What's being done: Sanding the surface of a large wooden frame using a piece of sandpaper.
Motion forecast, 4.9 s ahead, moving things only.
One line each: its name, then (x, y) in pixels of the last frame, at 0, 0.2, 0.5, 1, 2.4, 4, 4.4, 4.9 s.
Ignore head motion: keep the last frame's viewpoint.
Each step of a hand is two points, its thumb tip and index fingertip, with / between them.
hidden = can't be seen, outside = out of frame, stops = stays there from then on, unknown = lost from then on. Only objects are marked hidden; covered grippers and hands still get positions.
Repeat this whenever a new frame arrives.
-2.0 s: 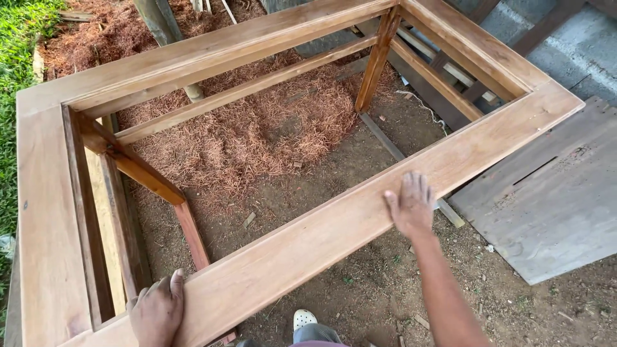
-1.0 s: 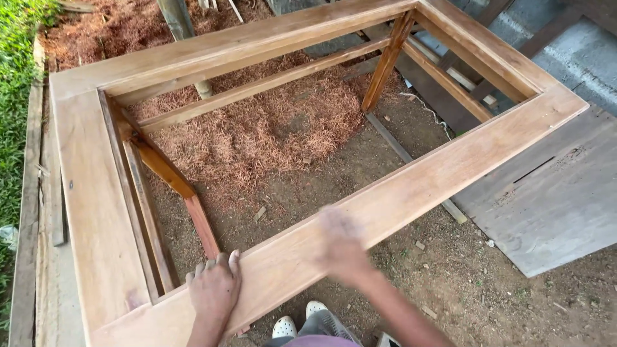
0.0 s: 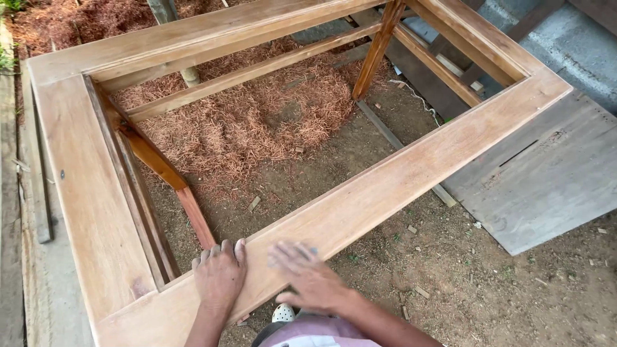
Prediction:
small gray piece of sandpaper: (302, 254) (328, 234) (364, 208) (395, 187) (527, 113) (510, 115) (430, 144) (373, 166)
left hand: (242, 241)/(228, 253) (241, 242)/(228, 253) (242, 242)/(228, 253) (240, 241)/(229, 248) (230, 228)/(222, 240) unknown
right hand: (279, 294)/(276, 249) (344, 220)/(353, 191) (329, 229)/(345, 193) (361, 205)/(371, 172) (496, 111)/(508, 100) (483, 116)/(492, 104) (405, 158)/(400, 147) (374, 163)/(364, 172)

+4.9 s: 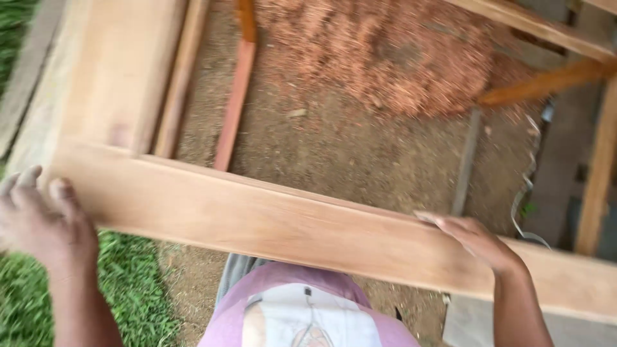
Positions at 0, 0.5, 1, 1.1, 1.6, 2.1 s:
small gray piece of sandpaper: (429, 220) (163, 160) (217, 170) (163, 159) (244, 176) (176, 165)
left hand: (73, 182)/(53, 170) (63, 179)/(27, 166) (60, 183)/(23, 164) (61, 185)/(23, 167) (62, 187)/(29, 168) (62, 190)/(29, 172)
right hand: (433, 222)/(414, 213) (170, 179)/(171, 155) (215, 177)/(215, 166) (170, 172)/(172, 155) (244, 181)/(240, 173) (167, 182)/(163, 158)

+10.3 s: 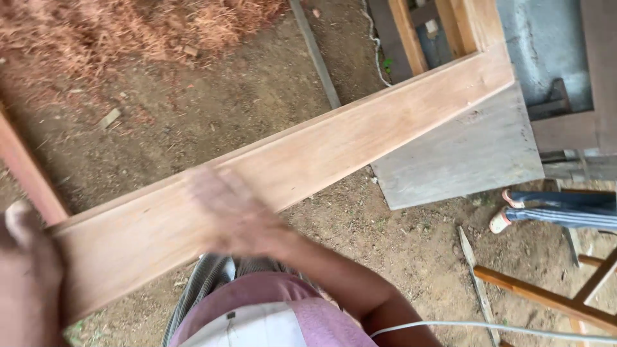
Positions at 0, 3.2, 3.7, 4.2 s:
right hand: (206, 240)/(197, 178) (485, 87)/(492, 87) (423, 120)/(435, 125) (358, 152)/(384, 156)

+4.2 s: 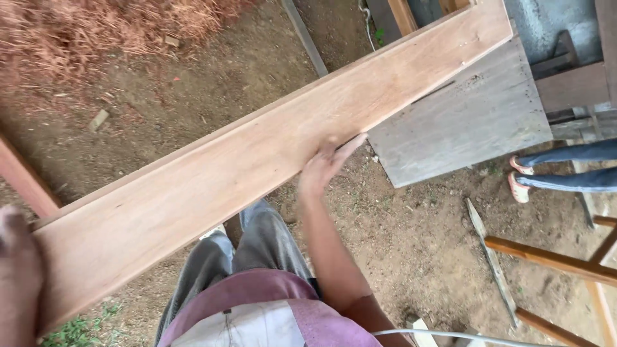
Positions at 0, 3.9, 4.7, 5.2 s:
small gray piece of sandpaper: (347, 143) (389, 80) (427, 53) (332, 101)
left hand: (14, 215)/(14, 226) (264, 151)/(254, 111) (441, 84)/(430, 53) (347, 94)/(337, 70)
right hand: (337, 132)/(368, 134) (473, 37)/(457, 24) (484, 27)/(493, 20) (480, 23)/(495, 19)

